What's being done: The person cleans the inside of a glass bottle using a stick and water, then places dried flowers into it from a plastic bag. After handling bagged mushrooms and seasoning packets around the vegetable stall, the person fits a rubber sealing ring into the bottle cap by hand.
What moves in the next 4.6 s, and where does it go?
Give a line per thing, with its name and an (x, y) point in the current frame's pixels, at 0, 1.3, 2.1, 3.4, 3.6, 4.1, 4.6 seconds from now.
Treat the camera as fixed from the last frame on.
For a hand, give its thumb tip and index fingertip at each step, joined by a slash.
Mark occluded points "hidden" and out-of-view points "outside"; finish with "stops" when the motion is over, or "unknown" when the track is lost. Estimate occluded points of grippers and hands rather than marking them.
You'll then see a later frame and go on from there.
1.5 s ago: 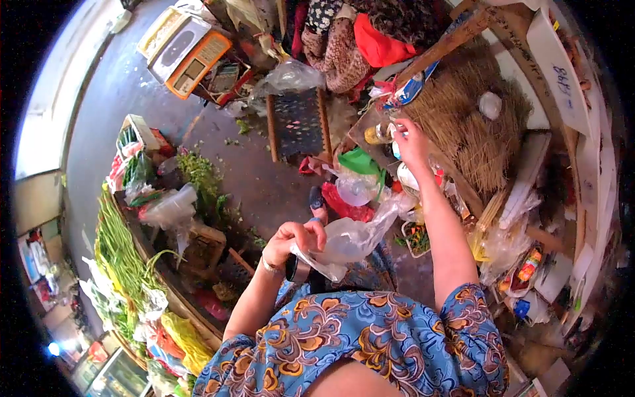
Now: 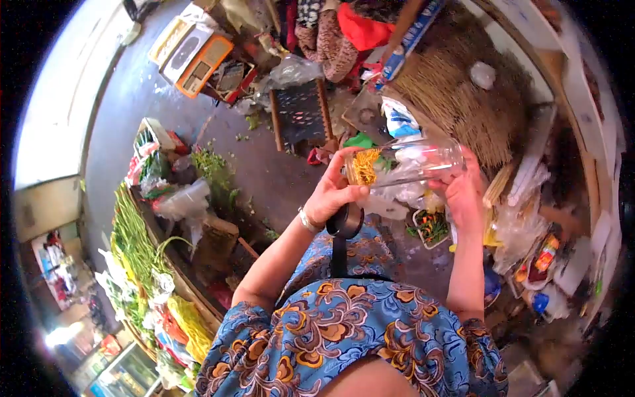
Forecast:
clear glass bottle: (405, 163) (458, 231) (452, 231) (390, 193) (371, 143) (366, 111) (369, 112)
black and steel bottle cap: (345, 220) (445, 286) (431, 284) (338, 238) (323, 229) (297, 214) (291, 190)
small clear plastic bag: (382, 203) (455, 231) hidden (380, 237) (356, 211) (329, 186) (327, 159)
large yellow dried flower: (364, 166) (449, 212) (451, 217) (395, 193) (375, 148) (369, 114) (367, 118)
left hand: (367, 192)/(364, 151) (462, 262)/(474, 226) (449, 261)/(459, 222) (360, 218)/(373, 192) (335, 205)/(347, 190) (300, 182)/(316, 179) (292, 159)/(312, 160)
right hand: (464, 165)/(450, 152) (475, 207)/(466, 197) (469, 220)/(466, 214) (392, 212)/(399, 169) (369, 158)/(380, 127) (361, 119)/(374, 96) (373, 126)/(393, 102)

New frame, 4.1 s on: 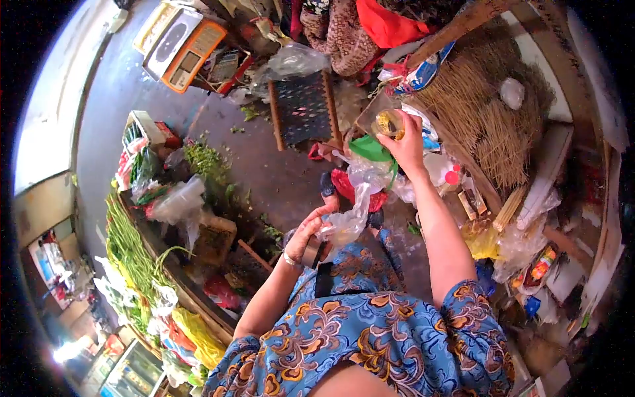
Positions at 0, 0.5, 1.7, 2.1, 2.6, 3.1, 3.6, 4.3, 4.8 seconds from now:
black and steel bottle cap: (313, 252) (309, 233) (384, 296) (378, 336) (374, 341) (384, 347) (411, 337) (422, 329) (429, 324)
small clear plastic bag: (348, 220) (349, 195) (404, 228) (409, 267) (441, 281) (428, 308) (454, 295) (453, 311) (451, 303)
small yellow dried flower clump: hidden (413, 147) (410, 211) (412, 241) (440, 267) (438, 308) (458, 293) hidden hidden
left hand: (317, 219)/(332, 208) (309, 199)/(329, 192) (392, 268)/(393, 258) (387, 317)/(385, 310) (381, 325)/(375, 317) (393, 325)/(396, 303) (434, 324)/(431, 276) (442, 310)/(445, 294) (452, 299)/(452, 297)
right hand: (382, 137)/(400, 112) (398, 148)/(422, 122) (415, 216)/(413, 205) (416, 254)/(412, 242) (456, 282)/(468, 256) (461, 295)/(460, 293) (468, 297)/(475, 288) (454, 330)/(453, 318) (462, 308)/(463, 297)

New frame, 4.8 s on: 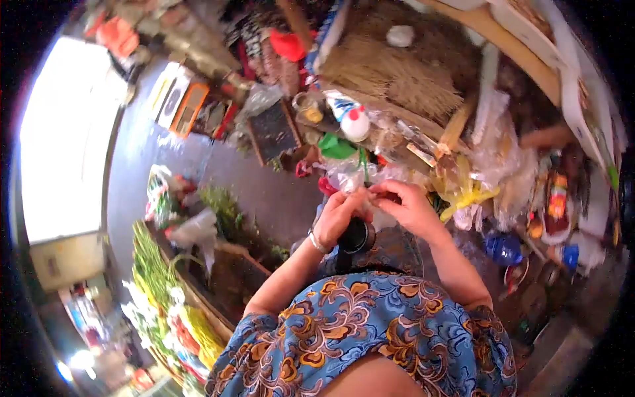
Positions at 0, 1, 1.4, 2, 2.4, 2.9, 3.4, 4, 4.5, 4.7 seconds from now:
black and steel bottle cap: (355, 236) (370, 272) (430, 314) (482, 347) (533, 337) (538, 348) (537, 369) (553, 367) (557, 368) (552, 377)
small clear plastic bag: (365, 201) (402, 268) (456, 315) (485, 348) (528, 348) (532, 358) (533, 372) (532, 372) (530, 387) (529, 386)
small yellow dried flower clump: hidden hidden hidden hidden hidden hidden hidden (534, 370) (532, 384) (530, 384)
left hand: (364, 196)/(373, 201) (396, 269)/(404, 266) (450, 310)/(459, 306) (491, 346)/(493, 345) (539, 335)/(537, 337) (539, 352)/(537, 352) (535, 373)/(534, 373) (551, 370)/(549, 370) (557, 369)/(556, 368) (553, 378)/(552, 376)
right hand: (380, 202)/(375, 190) (399, 288)/(414, 275) (457, 325)/(471, 315) (485, 350)/(486, 344) (516, 359)/(520, 359) (513, 371)/(515, 373) (529, 374)/(530, 373) (529, 377)/(529, 376) (529, 392)/(526, 394) (529, 391)/(526, 393)

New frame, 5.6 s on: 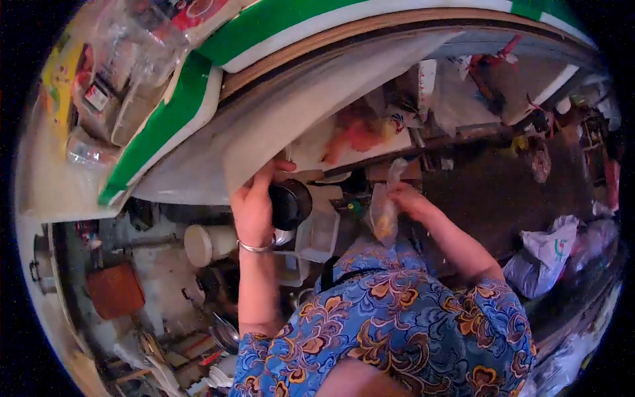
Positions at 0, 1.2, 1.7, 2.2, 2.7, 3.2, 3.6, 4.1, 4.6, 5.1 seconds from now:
black and steel bottle cap: (289, 203) (222, 211) (223, 210) (220, 213) (232, 225) (362, 254) (389, 237) (519, 191) (569, 183) (573, 152)
translucent plastic curtain sheet: (288, 124) (256, 115) (254, 113) (254, 115) (267, 98) (331, 133) (331, 133) (331, 133) hidden hidden
left hand: (268, 161)/(275, 155) (202, 174)/(200, 161) (200, 170)/(197, 159) (198, 179)/(190, 161) (211, 183)/(216, 181) (379, 230)/(386, 222) (404, 216)/(412, 219) (517, 184)/(518, 175) (570, 176)/(569, 168) (575, 155)/(573, 152)
right hand: (383, 195)/(377, 192) (393, 113)/(391, 106) (386, 158)/(382, 147) (378, 179)/(374, 169) (400, 189)/(397, 182) (416, 207)/(413, 200) (441, 215)/(440, 207) (528, 197)/(526, 176) (572, 190)/(572, 180) (577, 171)/(573, 168)

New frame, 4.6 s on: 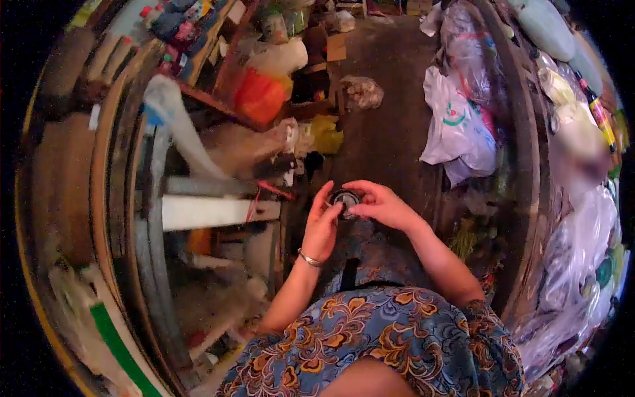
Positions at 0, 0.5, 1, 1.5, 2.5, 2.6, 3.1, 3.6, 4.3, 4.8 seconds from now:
black and steel bottle cap: (344, 203) (320, 140) hidden hidden hidden (351, 64) (343, 35) (345, 16) hidden hidden
clear bag of mushrooms: (361, 92) (361, 92) (361, 92) (362, 83) (364, 68) (365, 66) (384, 52) (393, 2) outside outside
left hand: (334, 204)/(330, 185) (324, 142)/(324, 131) (354, 143)/(350, 143) (356, 131)/(352, 136) (347, 68)/(346, 74) (349, 61)/(348, 67) (339, 33)/(345, 38) (344, 10)/(350, 16) outside outside
right hand: (351, 210)/(344, 189) (359, 103)/(356, 104) (356, 91)/(355, 91) (346, 94)/(347, 95) (379, 79)/(377, 81) (380, 78)/(379, 80) (387, 56)/(387, 58) outside outside outside

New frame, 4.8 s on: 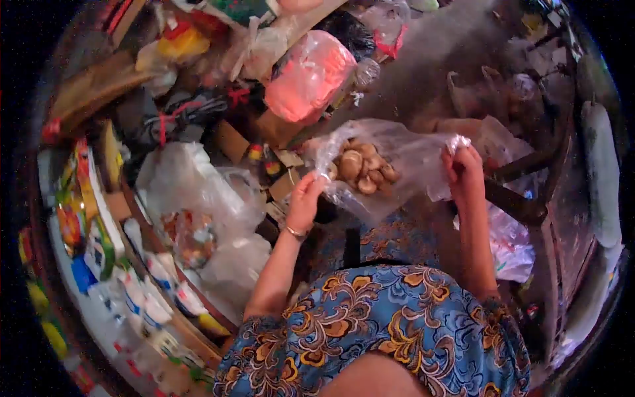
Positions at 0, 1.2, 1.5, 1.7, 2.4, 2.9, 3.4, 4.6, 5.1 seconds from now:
clear bag of mushrooms: (367, 169) outside outside outside hidden hidden hidden hidden hidden
left hand: (323, 180)/(329, 177) outside outside outside outside unknown
right hand: (457, 152)/(454, 154) outside outside outside unknown

